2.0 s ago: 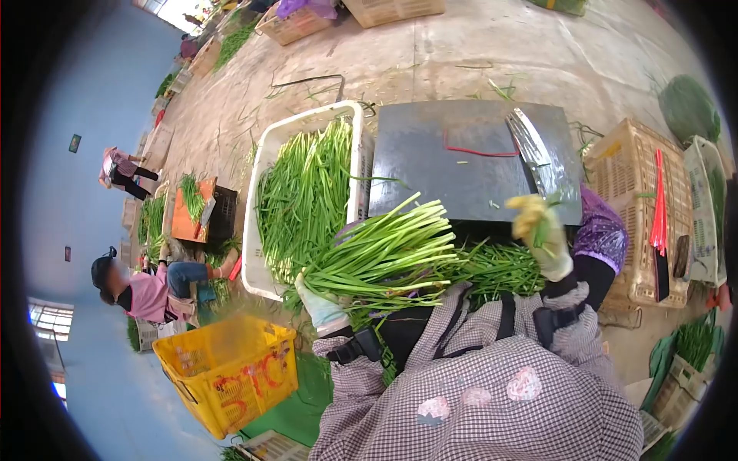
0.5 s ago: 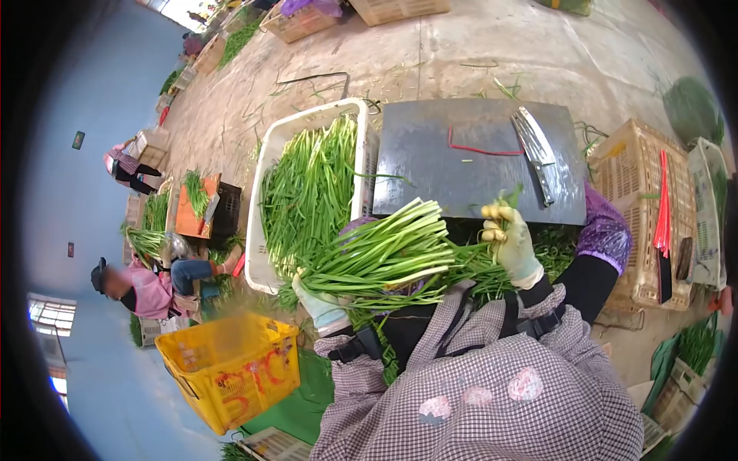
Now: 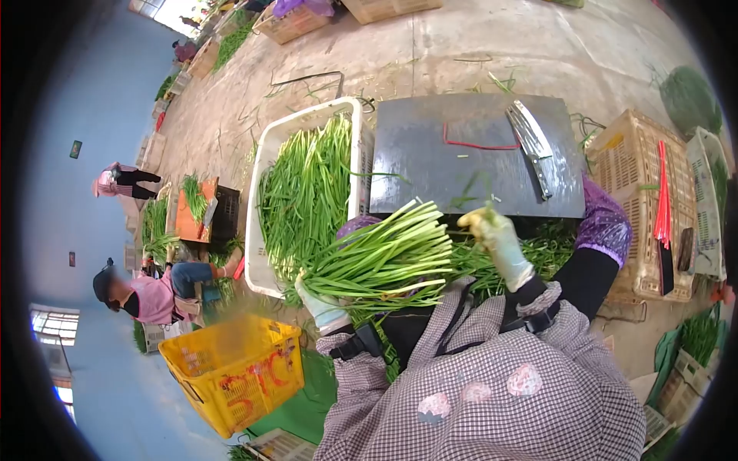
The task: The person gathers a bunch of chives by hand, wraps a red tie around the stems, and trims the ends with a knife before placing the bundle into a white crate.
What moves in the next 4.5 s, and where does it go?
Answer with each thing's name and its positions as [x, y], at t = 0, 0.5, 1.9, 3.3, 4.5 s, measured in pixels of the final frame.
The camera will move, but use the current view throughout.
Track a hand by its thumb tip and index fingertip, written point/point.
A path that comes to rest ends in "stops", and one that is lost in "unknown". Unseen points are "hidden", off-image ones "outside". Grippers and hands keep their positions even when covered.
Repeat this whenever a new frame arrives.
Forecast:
bunch of chives: [375, 258] [378, 251] [366, 250] [370, 244] [375, 239]
left hand: [300, 275]/[311, 261] [302, 270]/[314, 258] [298, 277]/[315, 260] [332, 271]/[304, 269] [332, 273]/[315, 267]
right hand: [473, 220]/[464, 223] [450, 250]/[440, 253] [425, 289]/[423, 271] [468, 285]/[458, 292] [384, 325]/[384, 335]

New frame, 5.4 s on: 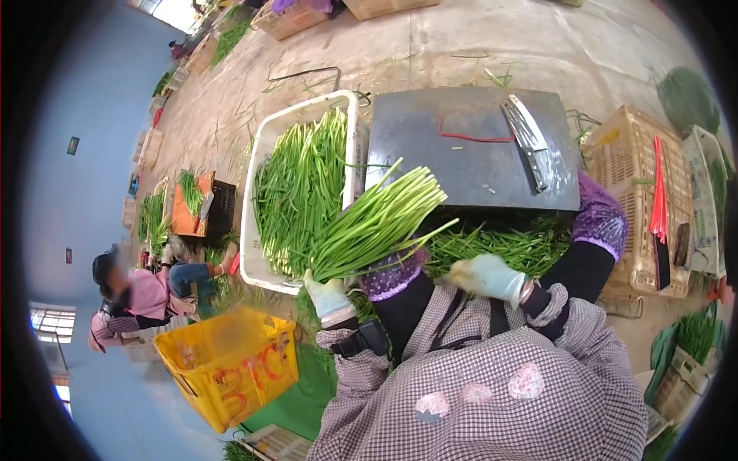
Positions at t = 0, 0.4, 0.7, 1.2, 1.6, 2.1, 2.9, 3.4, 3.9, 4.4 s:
bunch of chives: [369, 228] [369, 227] [371, 226] [369, 227] [371, 228] [387, 226] [376, 227] stops
left hand: [331, 263]/[320, 257] [329, 265]/[318, 256] [335, 270]/[312, 259] [335, 262]/[317, 255] [335, 260]/[314, 251] [346, 253]/[327, 247] [338, 256]/[323, 249] [339, 259]/[317, 250] [337, 264]/[338, 259] [336, 268]/[310, 256]
right hand: [450, 282]/[454, 276] [416, 226]/[402, 222] [443, 228]/[432, 228] [429, 224]/[417, 220] [434, 225]/[425, 221] [478, 214]/[471, 213] [432, 244]/[428, 255] [438, 236]/[431, 250] [495, 271]/[501, 254] [397, 293]/[393, 305]

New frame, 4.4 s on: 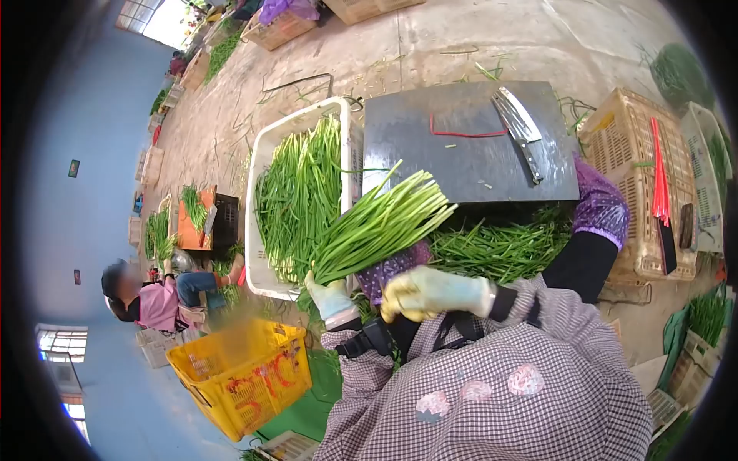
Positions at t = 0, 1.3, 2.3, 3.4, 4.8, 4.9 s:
bunch of chives: [372, 230] [381, 236] [374, 250] [368, 248] stops
left hand: [337, 274]/[311, 264] [336, 256]/[315, 244] [309, 258]/[314, 249] [288, 268]/[299, 257] [284, 282]/[293, 266] [285, 282]/[293, 266]
right hand: [393, 296]/[391, 308] [441, 199]/[420, 199] [540, 218]/[522, 208] [460, 240]/[460, 232] [516, 243]/[510, 249] [517, 249]/[513, 253]

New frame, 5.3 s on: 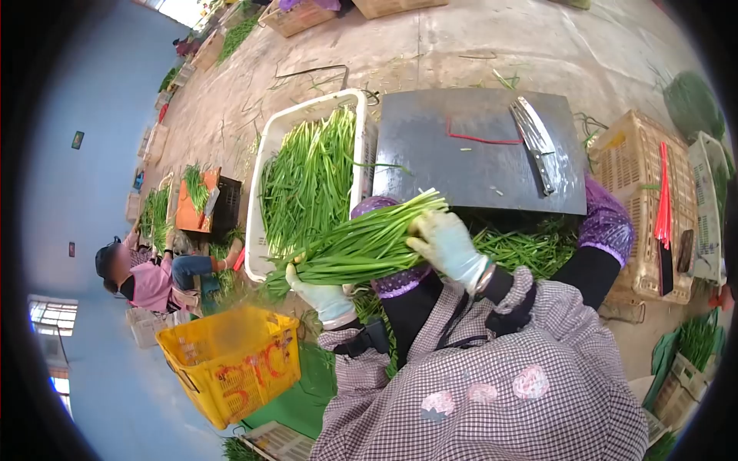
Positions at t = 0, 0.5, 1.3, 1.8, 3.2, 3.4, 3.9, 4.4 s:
bunch of chives: [363, 245] [371, 242] [368, 242] [374, 244] [354, 256] [357, 252] [390, 202] [436, 158]
left hand: [302, 261]/[296, 255] [305, 264]/[306, 254] [307, 261]/[304, 254] [319, 256]/[307, 253] [272, 247]/[280, 249] [271, 222]/[282, 222] [312, 146]/[323, 141] [380, 162]/[394, 159]
right hand: [414, 237]/[418, 230] [489, 254]/[487, 251] [509, 249]/[508, 245] [494, 226]/[496, 223] [482, 228]/[479, 227] [457, 166]/[436, 167] [470, 240]/[434, 232] [466, 226]/[462, 227]

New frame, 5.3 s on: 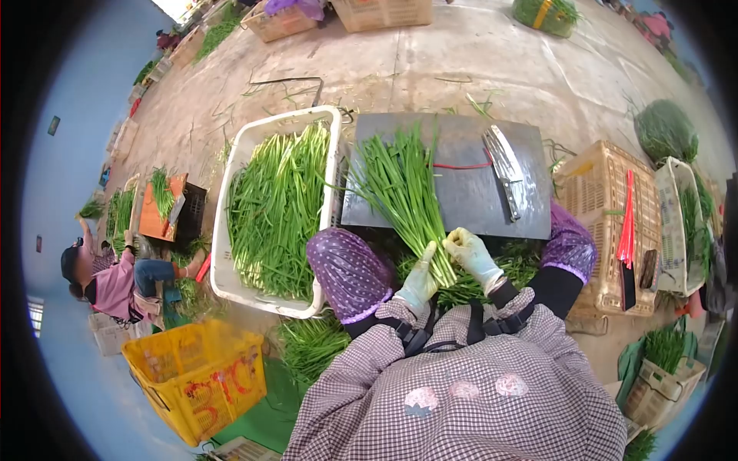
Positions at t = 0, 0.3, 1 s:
right hand: [446, 242]/[449, 244] [452, 242]/[451, 242] [456, 263]/[462, 262]

